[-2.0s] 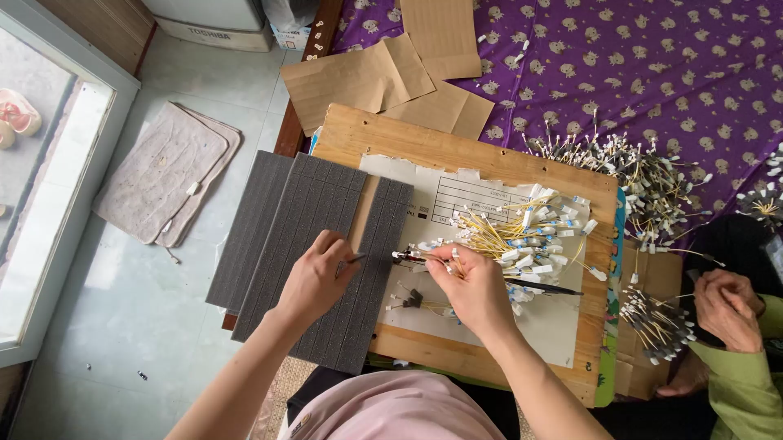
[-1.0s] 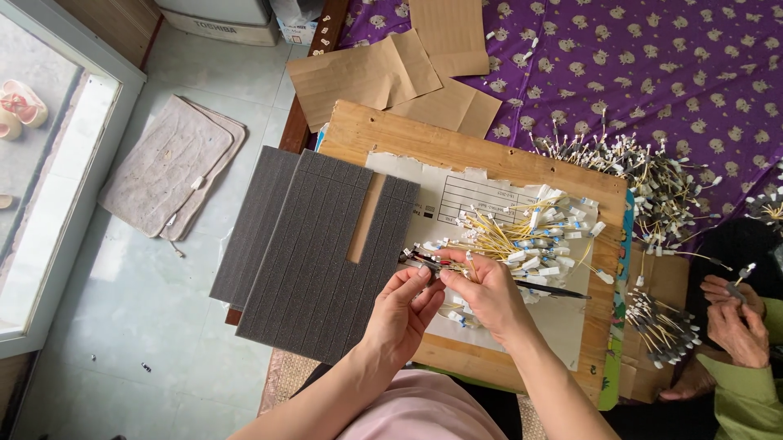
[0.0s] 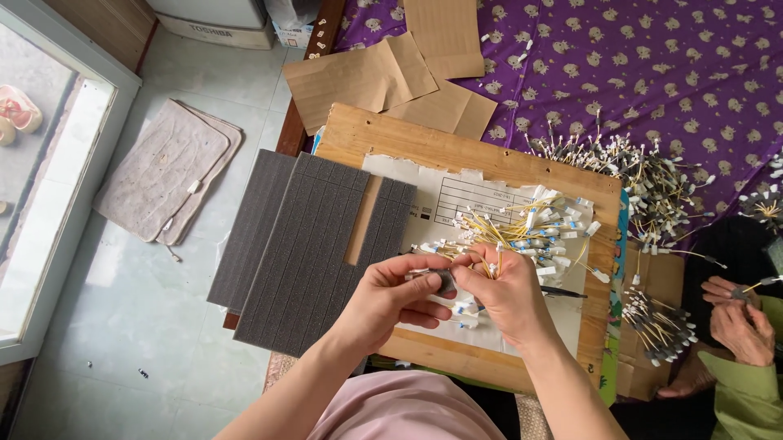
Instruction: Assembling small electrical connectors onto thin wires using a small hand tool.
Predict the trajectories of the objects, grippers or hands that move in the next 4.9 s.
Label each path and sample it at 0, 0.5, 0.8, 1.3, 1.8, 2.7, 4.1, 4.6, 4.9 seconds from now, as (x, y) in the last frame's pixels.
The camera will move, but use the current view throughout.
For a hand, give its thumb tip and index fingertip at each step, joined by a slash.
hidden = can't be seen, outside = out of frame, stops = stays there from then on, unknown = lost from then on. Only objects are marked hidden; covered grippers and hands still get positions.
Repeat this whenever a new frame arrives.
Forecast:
small bunch of yellow wires with white connectors: (485, 264) (486, 272) (487, 270) (452, 260) (465, 257) (436, 259) (457, 258) stops
small gray foam square: (443, 280) (436, 274) (439, 280) (400, 249) (418, 297) (402, 300) hidden hidden hidden
small gray foam square: (349, 277) (349, 277) (349, 277) (349, 277) (349, 277) (347, 276) (428, 271) (427, 269) (422, 270)
left hand: (437, 279)/(447, 264) (403, 249)/(428, 235) (442, 301)/(434, 234) (414, 248)/(406, 235) (429, 305)/(426, 289) (347, 297)/(351, 269) (421, 282)/(414, 280) (420, 276)/(416, 278) (417, 275)/(407, 278)
right hand: (449, 271)/(453, 267) (446, 280)/(449, 277) (452, 282)/(454, 283) (454, 263)/(438, 282) (441, 265)/(438, 257) (419, 264)/(419, 260) (439, 269)/(440, 267) stops

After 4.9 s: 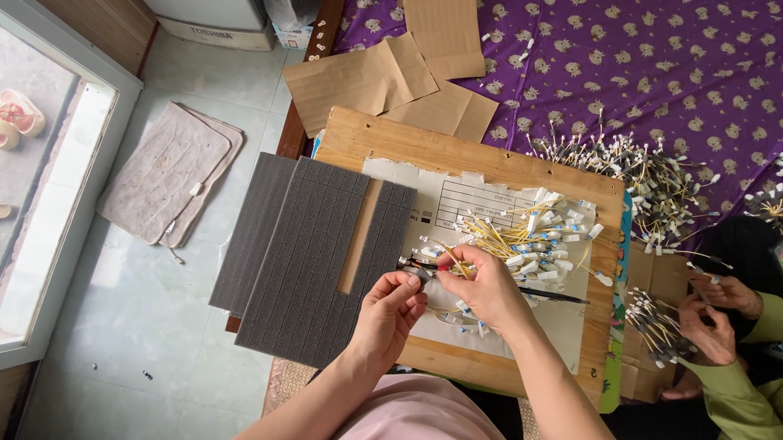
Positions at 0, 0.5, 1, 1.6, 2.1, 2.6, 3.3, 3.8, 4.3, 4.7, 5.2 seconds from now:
left hand: (416, 280)/(407, 284) (416, 281)/(406, 286) (418, 282)/(407, 287) (421, 285)/(410, 290) (421, 280)/(411, 285) (422, 282)/(411, 287) (424, 286)/(413, 291) (426, 289)/(415, 294) (423, 279)/(412, 283) (428, 269)/(418, 274) (433, 283)/(451, 300)

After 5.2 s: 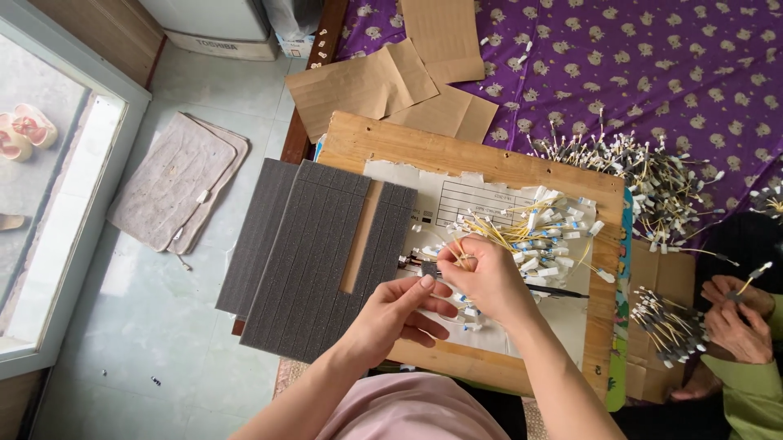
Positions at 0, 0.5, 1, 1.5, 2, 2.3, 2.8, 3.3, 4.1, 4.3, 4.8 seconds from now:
small bunch of yellow wires with white connectors: (461, 254) (465, 251) (470, 251) (476, 260) (472, 261) (464, 270) (461, 271) (466, 267) (475, 246) (451, 255) (436, 263)
small gray foam square: (431, 270) (427, 256) (433, 269) (436, 271) (430, 261) (423, 269) (425, 277) (430, 281) (409, 295) (402, 288) (402, 288)
left hand: (429, 277)/(448, 295) (405, 261)/(437, 269) (436, 286)/(434, 250) (419, 267)/(426, 245) (420, 261)/(422, 246) (407, 249)/(423, 247) (401, 236)/(426, 239) (434, 296)/(418, 222) (422, 303)/(426, 297) (364, 265)/(371, 260) (336, 322)/(347, 297)
right hand: (444, 266)/(441, 268) (446, 257)/(449, 269) (446, 265)/(446, 261) (452, 269)/(451, 267) (450, 270)/(446, 269) (442, 274)/(442, 274) (439, 282)/(441, 285) (444, 278)/(445, 280) (471, 246)/(456, 227) (454, 266)/(441, 252) (416, 265)/(416, 258)

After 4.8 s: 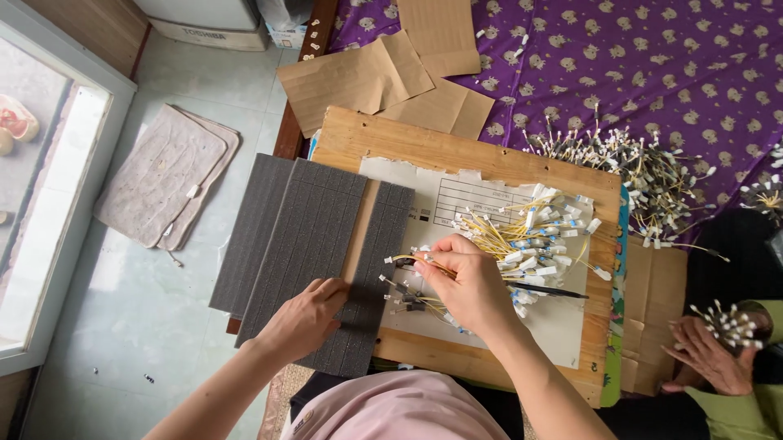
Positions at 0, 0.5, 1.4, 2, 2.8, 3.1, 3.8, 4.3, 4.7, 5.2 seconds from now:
small bunch of yellow wires with white connectors: (438, 264) (441, 261) (450, 266) (473, 272) (468, 251) (455, 250) (422, 258) (442, 259) (445, 264) (449, 265)
small gray foam square: (341, 297) (358, 294) (427, 265) (436, 279) (411, 275) (416, 301) (405, 283) (405, 283) hidden hidden
small gray foam square: (385, 192) (385, 192) (385, 192) (385, 192) (385, 192) (385, 192) (383, 189) (379, 222) (426, 274) (425, 268)
left hand: (335, 323)/(346, 297) (373, 298)/(356, 294) (420, 269)/(406, 273) (438, 289)/(441, 271) (423, 285)/(418, 268) (416, 309)/(417, 301) (385, 204)/(377, 191) (374, 237)/(369, 223) (425, 282)/(417, 278) (424, 272)/(414, 276)
right hand: (417, 266)/(417, 258) (437, 268)/(432, 262) (440, 273)/(438, 271) (449, 282)/(450, 294) (475, 253)/(453, 258) (464, 255)/(450, 259) (420, 261)/(413, 256) (436, 268)/(429, 252) (437, 275)/(433, 263) (439, 275)/(434, 264)

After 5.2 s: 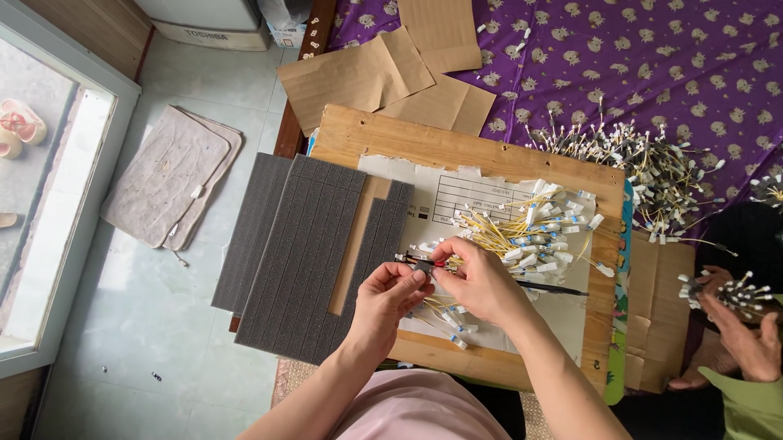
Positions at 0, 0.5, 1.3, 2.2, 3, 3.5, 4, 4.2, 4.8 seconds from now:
small bunch of yellow wires with white connectors: (448, 264) (454, 265) (464, 286) (478, 265) (468, 282) (440, 263) (434, 257) (431, 256) (436, 266)
small gray foam square: (423, 268) (423, 268) (426, 275) (395, 276) (402, 296) hidden hidden hidden hidden
small gray foam square: (396, 192) (396, 192) (396, 192) (396, 192) (396, 192) (393, 188) (356, 203) (359, 245) (422, 273)
left hand: (423, 272)/(413, 275) (405, 268)/(433, 293) (404, 269)/(425, 260) (403, 284)/(397, 267) (378, 219)/(367, 200) (392, 178)/(395, 181) (351, 217)/(347, 197) (351, 255)/(356, 243) (417, 282)/(413, 279)
right hand: (438, 275)/(433, 264) (439, 269)/(440, 273) (445, 290)/(445, 294) (489, 257)/(479, 247) (469, 296)/(472, 302) (450, 273)/(448, 272) (438, 260)/(433, 257) (433, 265)/(427, 265) (439, 270)/(431, 257)

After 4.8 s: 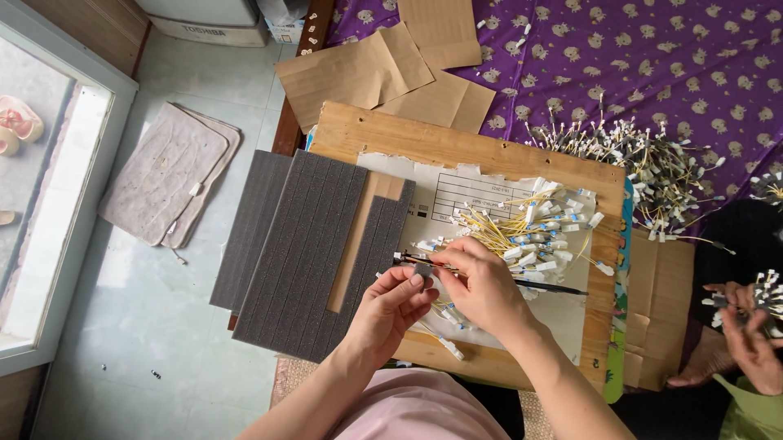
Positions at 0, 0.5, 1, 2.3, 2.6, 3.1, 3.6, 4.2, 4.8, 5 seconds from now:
small bunch of yellow wires with white connectors: (438, 265) (442, 264) (455, 278) (426, 322) (429, 328) stops
small gray foam square: (423, 273) (426, 264) (433, 287) (401, 316) (410, 323) stops
small gray foam square: (378, 208) (378, 208) (378, 208) (378, 208) (378, 208) (377, 203) (357, 198) (362, 241) (427, 270) (427, 266)
bunch of yellow wires with white connectors: hidden hidden hidden (497, 228) (499, 229) (502, 225) (496, 221) (452, 240) (455, 257) (454, 257)
left hand: (418, 282)/(415, 278) (424, 270)/(420, 272) (429, 294)/(430, 271) (417, 317)/(417, 310) (375, 221)/(367, 202) (387, 211)/(377, 203) (355, 202)/(349, 197) (360, 253)/(362, 241) (428, 274)/(426, 276) (427, 270)/(424, 274)
right hand: (440, 269)/(433, 257) (443, 265)/(440, 265) (448, 282)/(447, 286) (494, 238)/(503, 220) (515, 233)/(511, 245) (514, 226)/(503, 227) (505, 227)/(503, 215) (442, 255)/(441, 252) (441, 275)/(435, 262) (441, 274)/(435, 263)

